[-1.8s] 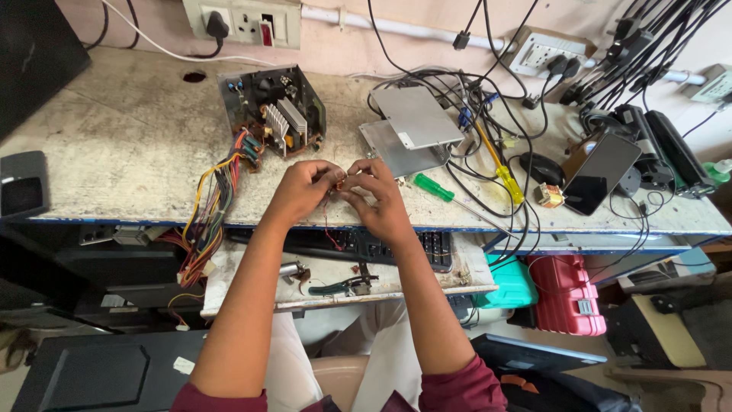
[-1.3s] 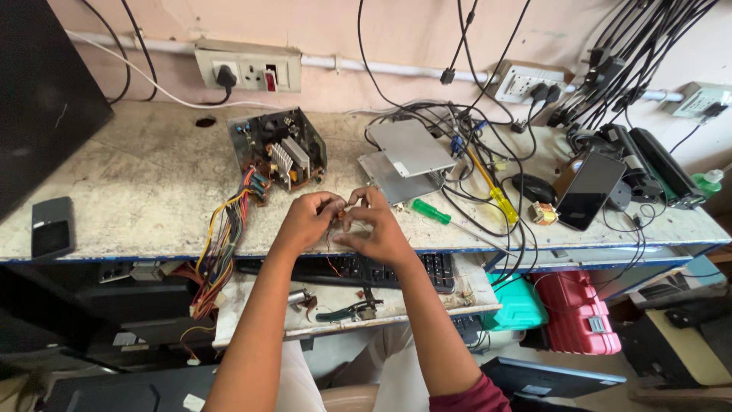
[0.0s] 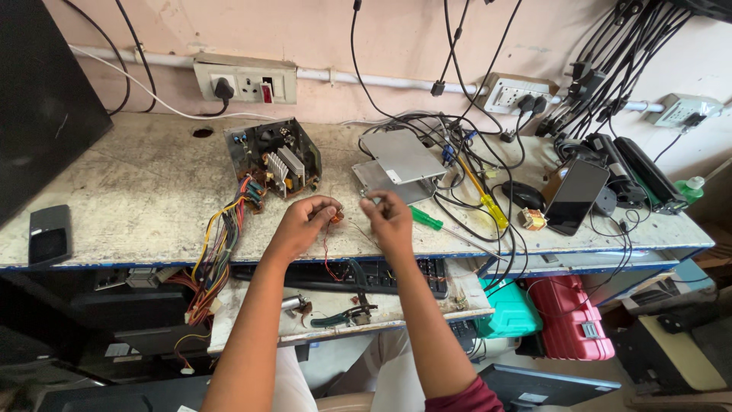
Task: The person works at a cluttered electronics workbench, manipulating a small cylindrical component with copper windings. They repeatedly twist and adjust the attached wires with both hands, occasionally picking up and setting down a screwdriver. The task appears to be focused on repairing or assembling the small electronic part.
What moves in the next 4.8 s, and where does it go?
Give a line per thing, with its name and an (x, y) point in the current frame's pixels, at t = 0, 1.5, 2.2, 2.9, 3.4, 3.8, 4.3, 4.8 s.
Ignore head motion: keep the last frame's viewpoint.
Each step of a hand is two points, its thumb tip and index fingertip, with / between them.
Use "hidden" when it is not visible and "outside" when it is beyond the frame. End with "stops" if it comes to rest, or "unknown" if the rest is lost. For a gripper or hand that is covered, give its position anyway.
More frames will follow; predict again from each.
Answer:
right hand: (366, 202)/(370, 200) (358, 213)/(352, 213) (339, 226)/(342, 211) (340, 225)/(342, 215) (339, 224)/(341, 215) (342, 228)/(343, 222) (338, 228)/(339, 214) (339, 232)/(333, 219)

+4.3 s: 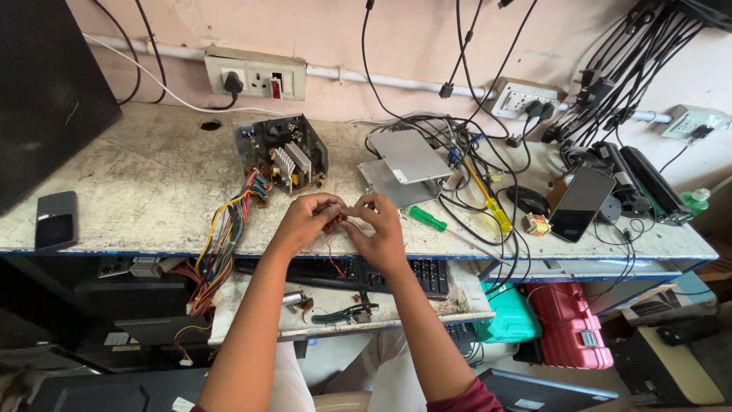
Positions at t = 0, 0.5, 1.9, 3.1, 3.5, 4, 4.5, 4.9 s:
left hand: (339, 210)/(344, 208) (339, 211)/(344, 211) (338, 211)/(342, 208) (337, 208)/(340, 204) (337, 208)/(340, 205) (336, 211)/(340, 207) (337, 211)/(338, 206) (334, 208)/(328, 202)
right hand: (344, 225)/(346, 212) (345, 230)/(339, 216) (384, 209)/(384, 229) (339, 237)/(347, 225) (339, 243)/(340, 235) (357, 228)/(358, 231) (424, 198)/(427, 197) (423, 196)/(434, 199)

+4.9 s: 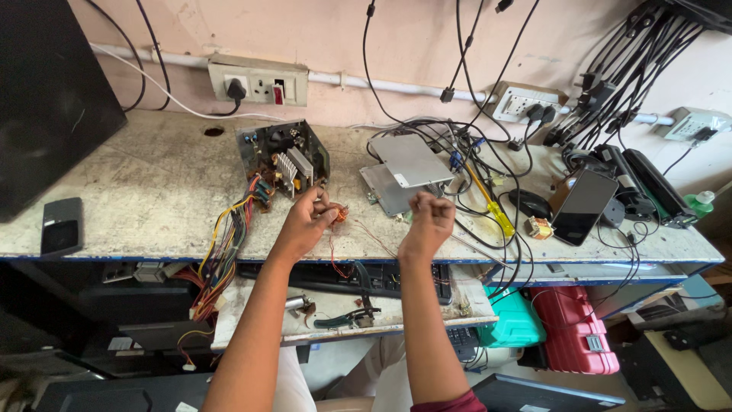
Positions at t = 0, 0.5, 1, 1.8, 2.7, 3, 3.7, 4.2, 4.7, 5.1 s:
left hand: (334, 211)/(328, 206) (337, 215)/(331, 208) (340, 217)/(326, 212) (349, 229)/(351, 214) (349, 231)/(352, 214) (345, 225)/(350, 210) stops
right hand: (422, 199)/(433, 202) (359, 224)/(356, 210) (353, 216)/(356, 213) (357, 217)/(357, 216) (358, 223)/(361, 220) (366, 219)/(360, 214) (361, 222)/(376, 209) (363, 219)/(381, 209) (364, 219)/(384, 208) (363, 218)/(377, 208)

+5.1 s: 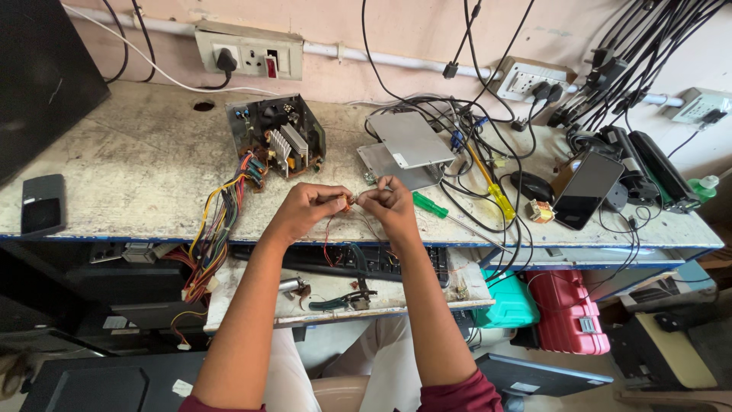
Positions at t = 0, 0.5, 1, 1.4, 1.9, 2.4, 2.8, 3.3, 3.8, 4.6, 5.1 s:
right hand: (363, 200)/(378, 189) (357, 201)/(370, 196) (345, 213)/(347, 205) (347, 218)/(347, 211) (358, 200)/(359, 196) (353, 207)/(358, 197) (353, 200)/(358, 196) (361, 200)/(359, 204) (359, 198)/(356, 199) (349, 209)/(352, 202) (350, 206)/(353, 200)

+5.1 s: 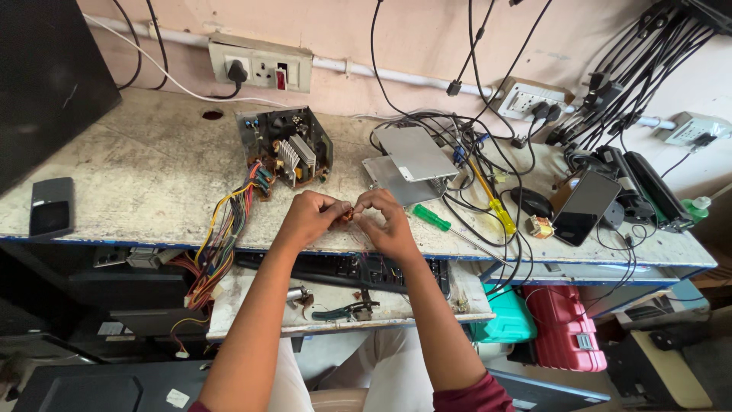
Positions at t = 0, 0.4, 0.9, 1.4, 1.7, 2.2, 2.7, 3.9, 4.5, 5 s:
small copper-wound transformer with wire leads: (347, 215) (347, 211) (348, 214) (347, 214) (348, 214) (350, 214) (348, 212) (339, 200) stops
left hand: (349, 206)/(345, 214) (350, 205)/(346, 210) (348, 206)/(347, 210) (350, 207)/(347, 211) (350, 207)/(344, 212) (352, 209)/(347, 215) (346, 206)/(346, 209) (336, 195)/(341, 195) (335, 199)/(338, 196) (331, 196)/(338, 189)
right hand: (355, 218)/(359, 212) (359, 214)/(362, 206) (362, 218)/(357, 206) (364, 212)/(364, 195) (358, 213)/(358, 207) (380, 194)/(377, 197) (360, 215)/(362, 210) (343, 236)/(352, 232) (380, 213)/(371, 223) (398, 197)/(402, 222)

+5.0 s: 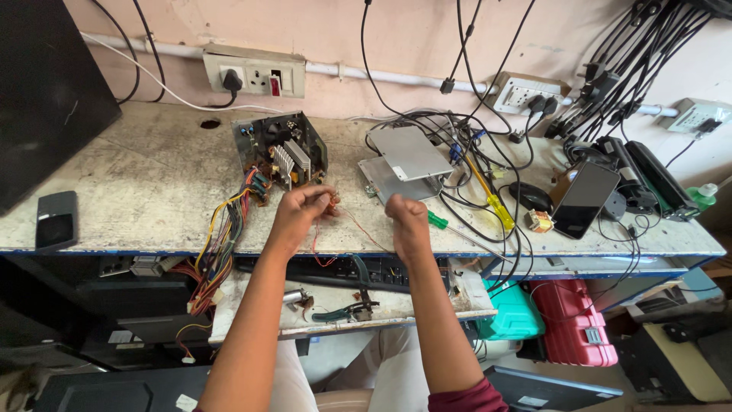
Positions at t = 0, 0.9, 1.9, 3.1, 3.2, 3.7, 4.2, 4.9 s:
small copper-wound transformer with wire leads: (332, 203) (329, 199) (334, 205) (340, 206) (341, 205) (342, 204) (342, 213) (338, 211)
left hand: (327, 197)/(335, 190) (329, 200)/(336, 191) (337, 211)/(343, 198) (340, 211)/(344, 195) (341, 215)/(343, 195) (341, 215)/(333, 201) (336, 209)/(342, 202) (334, 212)/(340, 198)
right hand: (394, 195)/(399, 219) (417, 223)/(413, 213) (353, 267)/(352, 260) (349, 217)/(347, 209) (357, 212)/(353, 210) (360, 209)/(358, 210) (352, 214)/(348, 213) (350, 212)/(348, 213)

